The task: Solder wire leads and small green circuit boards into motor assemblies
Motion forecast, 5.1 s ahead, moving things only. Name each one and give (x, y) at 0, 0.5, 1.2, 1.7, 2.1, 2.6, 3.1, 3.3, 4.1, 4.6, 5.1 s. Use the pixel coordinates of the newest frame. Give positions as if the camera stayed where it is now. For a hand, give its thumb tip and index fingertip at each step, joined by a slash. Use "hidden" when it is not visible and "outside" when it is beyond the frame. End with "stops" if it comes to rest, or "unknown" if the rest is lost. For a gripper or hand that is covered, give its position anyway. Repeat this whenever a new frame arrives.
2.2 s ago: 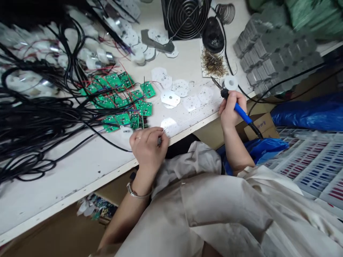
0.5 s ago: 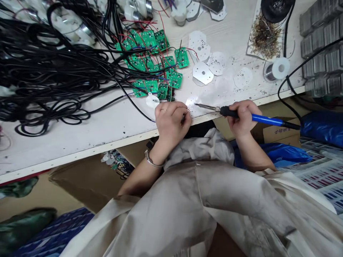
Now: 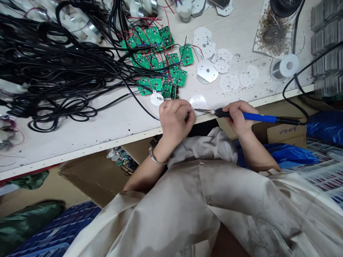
blue soldering iron: (238, 115) (245, 109) (249, 102) (221, 73) (235, 64) (240, 65) (203, 105) (210, 107) (202, 114) (197, 115) (209, 111)
white LED plate: (198, 104) (198, 104) (144, 122) (137, 121) stops
small motor with white plastic mount: (156, 99) (156, 99) (131, 114) (114, 120) stops
white LED plate: hidden hidden hidden hidden hidden hidden (196, 109) (195, 111) (187, 103) (185, 102) (191, 102)
left hand: (190, 110)/(191, 113) (191, 109)/(191, 113) (136, 125)/(133, 128) (179, 97)/(171, 89) (175, 120)/(176, 119) (180, 114)/(182, 110) (179, 110)/(182, 113) (185, 111)/(185, 113) (184, 112)/(187, 114) (176, 109)/(180, 110) (174, 108)/(175, 112)
right hand: (231, 105)/(222, 111) (245, 100)/(234, 104) (245, 94)/(241, 88) (211, 77)/(209, 62) (226, 68)/(225, 51) (222, 80)/(229, 53) (192, 120)/(188, 98) (197, 119)/(193, 101) (189, 113)/(186, 111) (185, 111)/(183, 112) (198, 112)/(193, 107)

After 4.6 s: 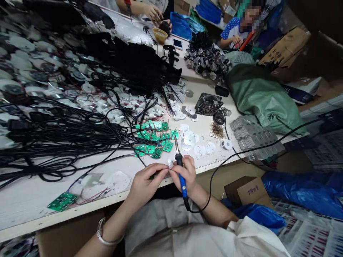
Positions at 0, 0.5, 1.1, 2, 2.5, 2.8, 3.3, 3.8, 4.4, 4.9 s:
blue soldering iron: (181, 173) (190, 171) (191, 169) (206, 177) (204, 177) (205, 176) (190, 175) (202, 176) (205, 178) (205, 176)
white LED plate: (171, 163) (176, 163) (177, 166) stops
right hand: (171, 171)/(170, 171) (182, 171)/(178, 168) (185, 170)/(183, 162) (198, 169)/(194, 172) (194, 172)/(192, 172) (198, 170)/(194, 171) (184, 180)/(184, 169) (198, 175)/(195, 168) (198, 172)/(192, 174) (199, 171)/(193, 172)

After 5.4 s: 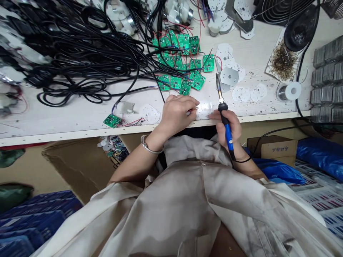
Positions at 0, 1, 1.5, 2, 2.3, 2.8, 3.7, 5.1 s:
blue soldering iron: (226, 123) (220, 128) (218, 129) (219, 124) (219, 124) (221, 123) (239, 131) (277, 121)
small motor with white plastic mount: hidden hidden outside (130, 48) (191, 97) (196, 95) stops
left hand: (194, 110)/(193, 113) outside outside (116, 41)/(110, 40) (196, 104)/(197, 105) (195, 112)/(196, 114) (192, 113)/(194, 117) (192, 116)/(192, 115)
right hand: (216, 126)/(222, 113) (211, 124)/(214, 115) (210, 122)/(212, 115) (211, 120)/(210, 113) (210, 121)/(211, 113) (212, 122)/(213, 113) (232, 122)/(223, 122) (279, 107)/(273, 102)

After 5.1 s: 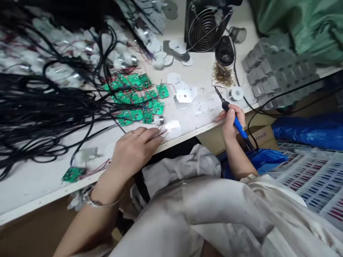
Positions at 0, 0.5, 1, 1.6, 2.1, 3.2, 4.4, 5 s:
blue soldering iron: (235, 120) (232, 97) (236, 98) (218, 128) (210, 134) (213, 131) (190, 95) (197, 93)
white LED plate: (172, 129) (172, 129) (172, 129) (172, 129) (172, 129) (172, 129) (39, 120) (55, 126)
small motor with white plastic mount: (158, 120) (158, 120) (158, 120) (158, 120) (158, 120) (158, 120) (107, 145) (107, 145)
white LED plate: hidden hidden hidden hidden hidden hidden (182, 95) (189, 98)
left hand: (163, 139)/(164, 138) (163, 133)/(166, 132) (163, 133)/(165, 132) (167, 132)/(169, 134) (167, 132)/(169, 134) (167, 132)/(170, 133) (58, 139)/(57, 138) (146, 128)/(136, 118)
right hand: (231, 109)/(227, 106) (226, 86)/(226, 82) (230, 85)/(229, 84) (215, 119)/(207, 121) (201, 128)/(195, 130) (205, 126)/(199, 126) (181, 100)/(180, 85) (189, 99)/(185, 87)

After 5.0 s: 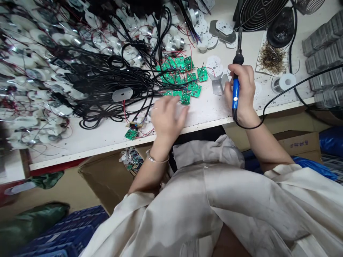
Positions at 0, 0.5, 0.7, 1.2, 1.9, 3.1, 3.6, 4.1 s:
blue soldering iron: (237, 77) (243, 107) (227, 101) (220, 108) (215, 115) (216, 117) (215, 119) (245, 124)
green circuit board with wires: (185, 99) (201, 119) hidden hidden hidden hidden hidden hidden
white LED plate: (226, 83) (228, 109) (211, 108) (213, 113) (201, 115) (204, 116) (203, 113) (207, 115)
left hand: (183, 107)/(177, 97) (194, 119)/(191, 117) (190, 118)/(191, 114) (196, 115)/(195, 115) (198, 115)/(199, 116) (203, 115)/(203, 116) (200, 114)/(199, 116) (197, 114)/(197, 117)
right hand: (226, 84)/(226, 69) (213, 114)/(218, 99) (222, 106)/(221, 96) (210, 114)/(208, 101) (210, 117)/(209, 109) (205, 116)/(204, 113) (205, 116)/(204, 113) (235, 116)/(233, 115)

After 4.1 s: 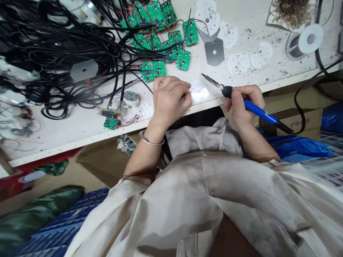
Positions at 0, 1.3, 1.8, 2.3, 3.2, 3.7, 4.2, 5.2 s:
blue soldering iron: (247, 104) (238, 107) hidden hidden (238, 109) (238, 109) hidden hidden
right hand: (233, 94)/(231, 92) (222, 95)/(219, 101) unknown

